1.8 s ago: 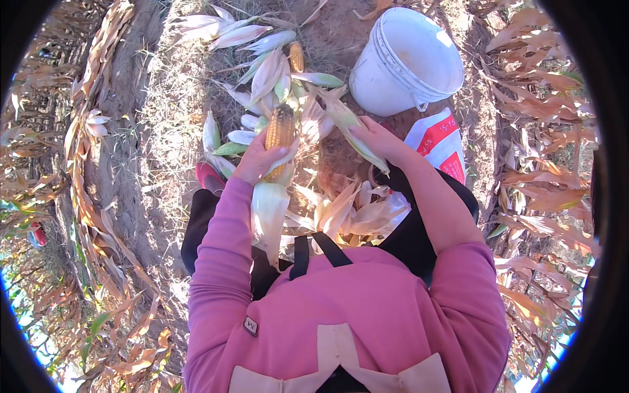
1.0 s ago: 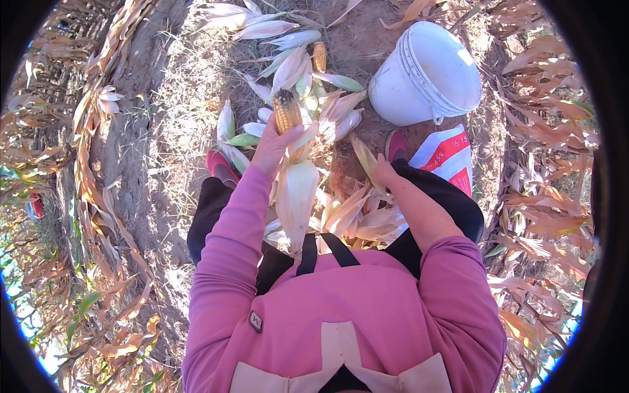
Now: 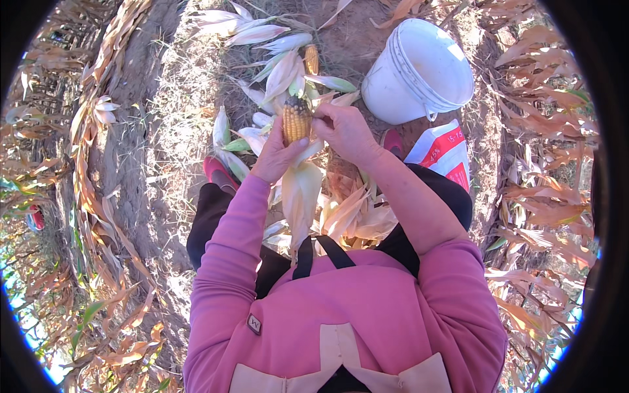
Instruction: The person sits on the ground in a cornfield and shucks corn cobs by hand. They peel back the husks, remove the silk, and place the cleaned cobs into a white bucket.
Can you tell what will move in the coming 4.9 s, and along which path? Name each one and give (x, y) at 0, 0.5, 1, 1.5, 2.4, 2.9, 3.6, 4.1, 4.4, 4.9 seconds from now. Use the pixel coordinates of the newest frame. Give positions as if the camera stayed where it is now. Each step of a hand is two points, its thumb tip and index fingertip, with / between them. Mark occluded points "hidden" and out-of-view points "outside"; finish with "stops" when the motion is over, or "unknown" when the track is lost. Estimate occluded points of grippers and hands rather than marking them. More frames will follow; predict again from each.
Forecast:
yellow corn cob with dark tip: (297, 122) (279, 118) (277, 122) (281, 123) (265, 119) (288, 129) (296, 137) stops
broad cream corn husk: (301, 196) (311, 183) (315, 181) (324, 186) (315, 202) (297, 212) stops
left hand: (305, 138)/(297, 110) (283, 125)/(282, 103) (276, 121)/(279, 105) (291, 126)/(284, 114) (255, 123)/(258, 101) (281, 134)/(283, 113) (291, 133)/(293, 114) (298, 136)/(297, 116) stops
right hand: (317, 124)/(320, 119) (313, 123)/(313, 110) (290, 160)/(297, 141) (305, 157)/(313, 151) (321, 200)/(309, 181) (295, 140)/(305, 124) (306, 135)/(313, 136) (309, 128)/(313, 136) (311, 131)/(310, 136) (315, 130)/(313, 135)

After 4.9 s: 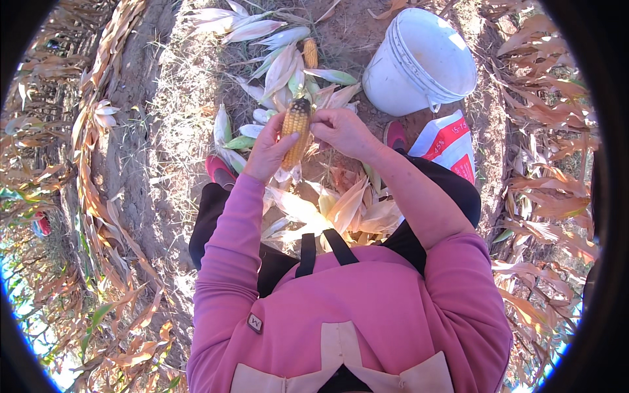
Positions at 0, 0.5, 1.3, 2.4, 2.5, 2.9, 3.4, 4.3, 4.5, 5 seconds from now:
yellow corn cob with dark tip: (296, 132) (282, 133) (292, 132) (298, 136) (298, 135) (299, 134) (289, 127) hidden hidden hidden
left hand: (296, 133)/(294, 112) (276, 121)/(281, 111) (287, 123)/(292, 111) (286, 127)/(296, 115) (286, 127)/(296, 115) (290, 125)/(298, 115) (275, 119)/(286, 111) (281, 123)/(289, 118) (260, 118)/(270, 112) (213, 139)/(223, 130)
right hand: (314, 126)/(313, 131) (335, 127)/(333, 119) (305, 120)/(304, 121) (311, 115)/(310, 119) (313, 115)/(310, 118) (316, 120)/(316, 122) (331, 155)/(329, 137) (385, 80)/(385, 76) (364, 130)/(365, 127) (332, 149)/(330, 147)

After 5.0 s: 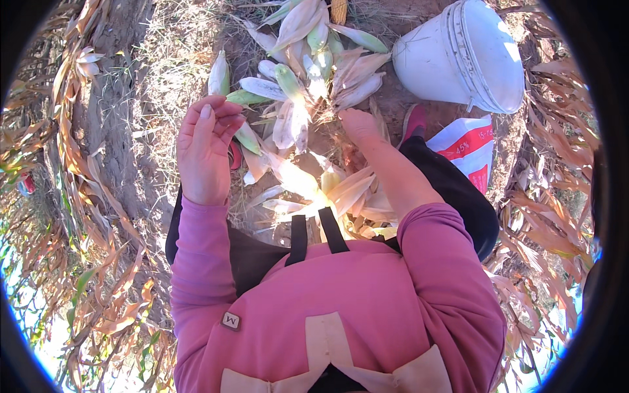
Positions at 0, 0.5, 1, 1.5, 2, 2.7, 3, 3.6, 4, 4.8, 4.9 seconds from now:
plump ear of corn: (359, 92) (355, 86) (349, 106) (350, 112) (347, 116) (335, 176) (322, 160) (335, 151) (346, 138) (296, 90) (277, 96)
left hand: (205, 110)/(220, 98) (197, 124)/(213, 107) (217, 112)/(234, 100) (227, 118)/(243, 107) (235, 118)/(250, 107) (331, 124)/(334, 106) (323, 112)/(324, 103) (325, 108)/(329, 97) (331, 119)/(335, 109) (218, 94)/(214, 84) (215, 89)/(213, 80)
right hand: (345, 121)/(344, 117) (341, 102)/(344, 100) (396, 124)/(398, 128) (369, 112)/(359, 125) (362, 109)/(360, 114) (345, 162)/(342, 130) (334, 138)/(332, 112) (341, 112)/(349, 106) (352, 102)/(360, 98) (417, 84)/(423, 78) (414, 84)/(420, 74)

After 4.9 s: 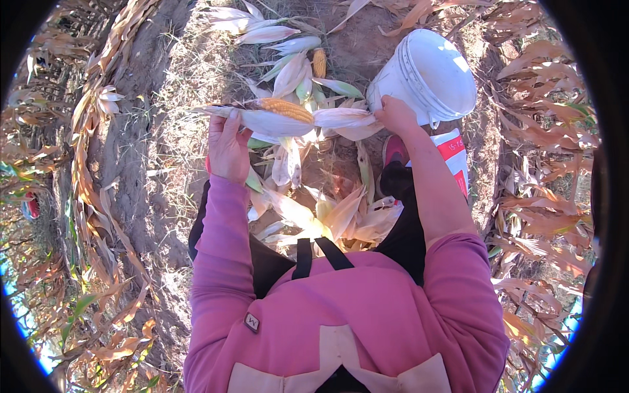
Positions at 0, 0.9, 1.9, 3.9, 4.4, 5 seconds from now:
plump ear of corn: (275, 116) (308, 118) (311, 124) (365, 184) (391, 128) (347, 126)
pinkish corn husk bunch: (346, 122) (366, 133) (391, 157) (331, 207) (354, 122) (374, 146)
left hand: (234, 115)/(233, 109) (272, 110)/(272, 101) (295, 117)/(296, 114) (297, 124)/(298, 125) (305, 130)/(305, 129) (342, 154)/(342, 131)
right hand: (378, 110)/(382, 102) (308, 139)/(319, 114) (311, 142)/(323, 117) (349, 183)/(351, 172) (393, 96)/(381, 96) (363, 126)/(350, 100)

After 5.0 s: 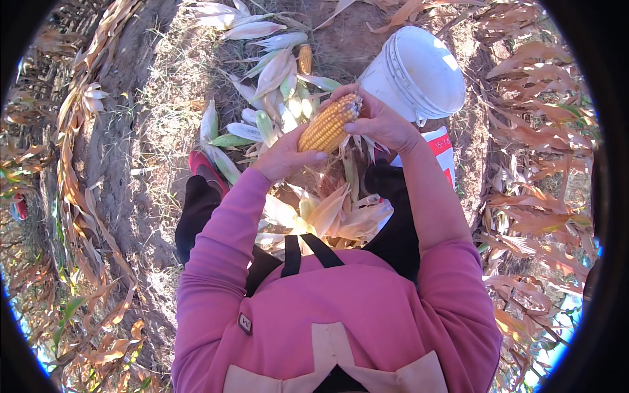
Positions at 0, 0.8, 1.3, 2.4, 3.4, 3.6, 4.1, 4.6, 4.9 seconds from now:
plump ear of corn: (329, 125) (294, 98) (307, 114) hidden hidden hidden hidden hidden hidden
long ear of corn with pale husk: hidden hidden hidden hidden (244, 208) (254, 205) (269, 176) (278, 179) (286, 148)
pinkish corn husk bunch: (358, 143) (352, 130) hidden (347, 126) stops
left hand: (324, 153)/(324, 129) (296, 124)/(293, 111) (285, 121)/(306, 130) (276, 140)/(271, 133) (253, 221)/(241, 219) (267, 217)/(256, 218) (281, 197)/(271, 202) (280, 199)/(277, 178) (289, 182)/(285, 141)
right hand: (346, 124)/(333, 97) (352, 125)/(357, 118) (318, 126)/(314, 116) (431, 87)/(440, 82) (348, 152)/(340, 131) (344, 152)/(337, 132) (346, 159)/(339, 137) (339, 146)/(333, 129) (316, 114)/(309, 116)

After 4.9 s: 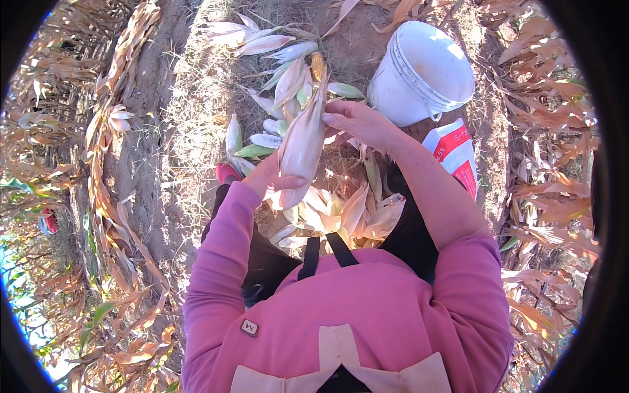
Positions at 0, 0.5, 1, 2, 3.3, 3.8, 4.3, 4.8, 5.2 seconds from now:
long ear of corn with pale husk: (301, 152) (318, 124) (311, 141) (298, 113) (277, 137) (287, 127) (358, 80) (366, 82) (320, 119)
left hand: (306, 183)/(301, 146) (320, 160)/(297, 123) (300, 130)/(299, 121) (236, 119)/(242, 120) (229, 113)/(231, 114) (242, 109)/(248, 113) (242, 120)/(245, 123) (259, 130)/(241, 117) (325, 153)/(321, 121)
right hand: (324, 118)/(320, 121) (331, 98)/(327, 101) (312, 127)/(313, 124) (409, 74)/(403, 74) (332, 142)/(329, 112) (276, 145)/(280, 120) (389, 52)/(377, 56) (381, 56)/(372, 50) (322, 114)/(309, 90)

